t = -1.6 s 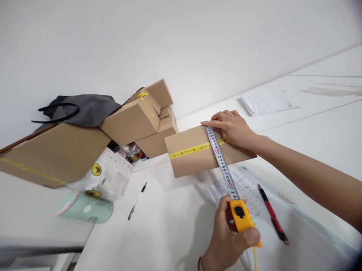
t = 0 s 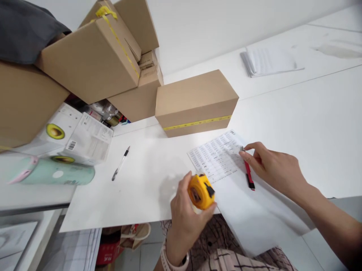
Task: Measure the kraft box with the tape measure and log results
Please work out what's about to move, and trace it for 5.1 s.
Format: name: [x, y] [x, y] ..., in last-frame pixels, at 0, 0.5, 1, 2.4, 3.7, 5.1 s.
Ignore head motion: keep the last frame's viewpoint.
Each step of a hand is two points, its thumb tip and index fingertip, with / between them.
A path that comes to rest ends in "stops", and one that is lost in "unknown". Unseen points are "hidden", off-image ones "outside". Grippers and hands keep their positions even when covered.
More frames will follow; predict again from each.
yellow tape measure: [201, 192] [178, 172] [174, 174] stops
red and black pen: [248, 169] [238, 170] [231, 153] [234, 158] [235, 156] [249, 162]
left hand: [210, 201]/[189, 173] [191, 179]/[184, 164] [229, 191]/[218, 173] [226, 189]/[217, 171] [226, 189]/[219, 170] [203, 185]/[204, 178]
right hand: [238, 156]/[241, 154] [245, 158]/[235, 155] [211, 152]/[212, 155] [210, 159]/[219, 164] [211, 158]/[221, 163] [233, 155]/[229, 151]

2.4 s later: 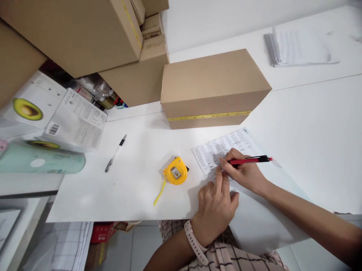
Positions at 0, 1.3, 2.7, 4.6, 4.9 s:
yellow tape measure: [176, 172] [176, 172] [176, 172] [146, 82] [145, 83]
red and black pen: [247, 160] [248, 158] [265, 167] [262, 169] [262, 169]
left hand: [234, 193]/[225, 172] [234, 193]/[228, 172] [212, 191]/[215, 183] [136, 65]/[139, 67] [143, 70]/[145, 72]
right hand: [220, 159]/[229, 166] [221, 158]/[232, 165] [249, 158]/[243, 152] [247, 62]/[245, 66] [247, 62]/[247, 72]

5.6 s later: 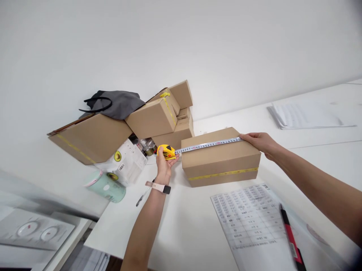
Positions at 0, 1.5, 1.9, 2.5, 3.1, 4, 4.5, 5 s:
yellow tape measure: [166, 152] [153, 160] [171, 190] [229, 192] [225, 183] [179, 177] [223, 223] [241, 232]
left hand: [162, 147]/[168, 149] [152, 153]/[155, 156] [172, 194]/[167, 186] [223, 179]/[237, 183] [222, 170]/[233, 176] [183, 174]/[180, 166] [230, 229]/[224, 202] [257, 249]/[242, 217]
right hand: [238, 136]/[240, 140] [236, 137]/[243, 144] [248, 118]/[245, 125] [207, 125]/[209, 131] [205, 127]/[206, 134] [245, 137]/[248, 135] [238, 131]/[226, 126] [236, 134]/[216, 131]

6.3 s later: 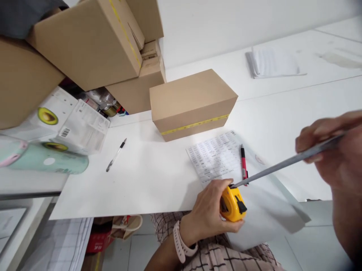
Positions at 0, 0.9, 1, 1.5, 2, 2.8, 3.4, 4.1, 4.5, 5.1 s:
yellow tape measure: [232, 203] [230, 195] [231, 194] stops
red and black pen: [244, 164] [244, 164] [244, 164] [260, 154] [240, 147] [238, 150] [239, 150] stops
left hand: [244, 227]/[230, 181] [240, 213]/[225, 175] [242, 214]/[231, 177] [249, 209]/[229, 177] [245, 204]/[228, 175] stops
right hand: [312, 138]/[287, 146] [233, 156]/[240, 154] [237, 156]/[237, 156] [233, 144]/[239, 151] [216, 147]/[220, 148] [217, 149]/[224, 155] [217, 149]/[224, 155] [218, 149]/[226, 154] [217, 148]/[226, 154] [219, 146]/[228, 152]

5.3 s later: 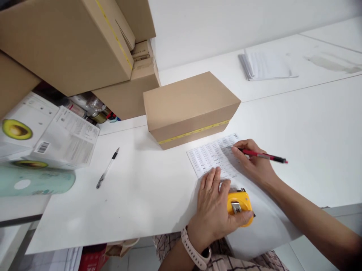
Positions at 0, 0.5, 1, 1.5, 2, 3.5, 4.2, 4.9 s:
kraft box with yellow tape stripe: [191, 110] [191, 110] [191, 110] [191, 110] [191, 110] [191, 110] [191, 110] [198, 113]
yellow tape measure: [239, 205] [240, 211] [189, 152] [120, 115] [124, 113] [240, 152] [225, 163] [143, 144]
red and black pen: [257, 154] [244, 170] [241, 170] stops
left hand: [257, 218]/[233, 184] [260, 234]/[242, 190] [193, 157]/[173, 128] [103, 108]/[104, 107] [112, 104]/[115, 111] [255, 134]/[234, 136] [235, 155]/[220, 145] [146, 141]/[143, 127]
right hand: [235, 150]/[236, 151] [248, 171]/[236, 168] [267, 113]/[257, 124] [219, 78]/[223, 82] [214, 83]/[216, 91] unknown

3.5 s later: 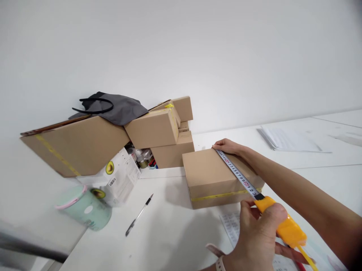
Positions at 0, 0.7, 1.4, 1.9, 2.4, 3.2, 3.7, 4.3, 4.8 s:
kraft box with yellow tape stripe: [221, 178] [221, 178] [231, 176] [221, 161] [223, 161] [222, 164] [228, 177] stops
yellow tape measure: [280, 222] [266, 228] [194, 194] [224, 203] [268, 237] [267, 241] outside outside outside
left hand: [284, 205]/[271, 205] [271, 219]/[258, 210] [200, 193]/[192, 180] [237, 204]/[218, 187] [286, 243]/[258, 217] [293, 260]/[256, 221] outside outside outside

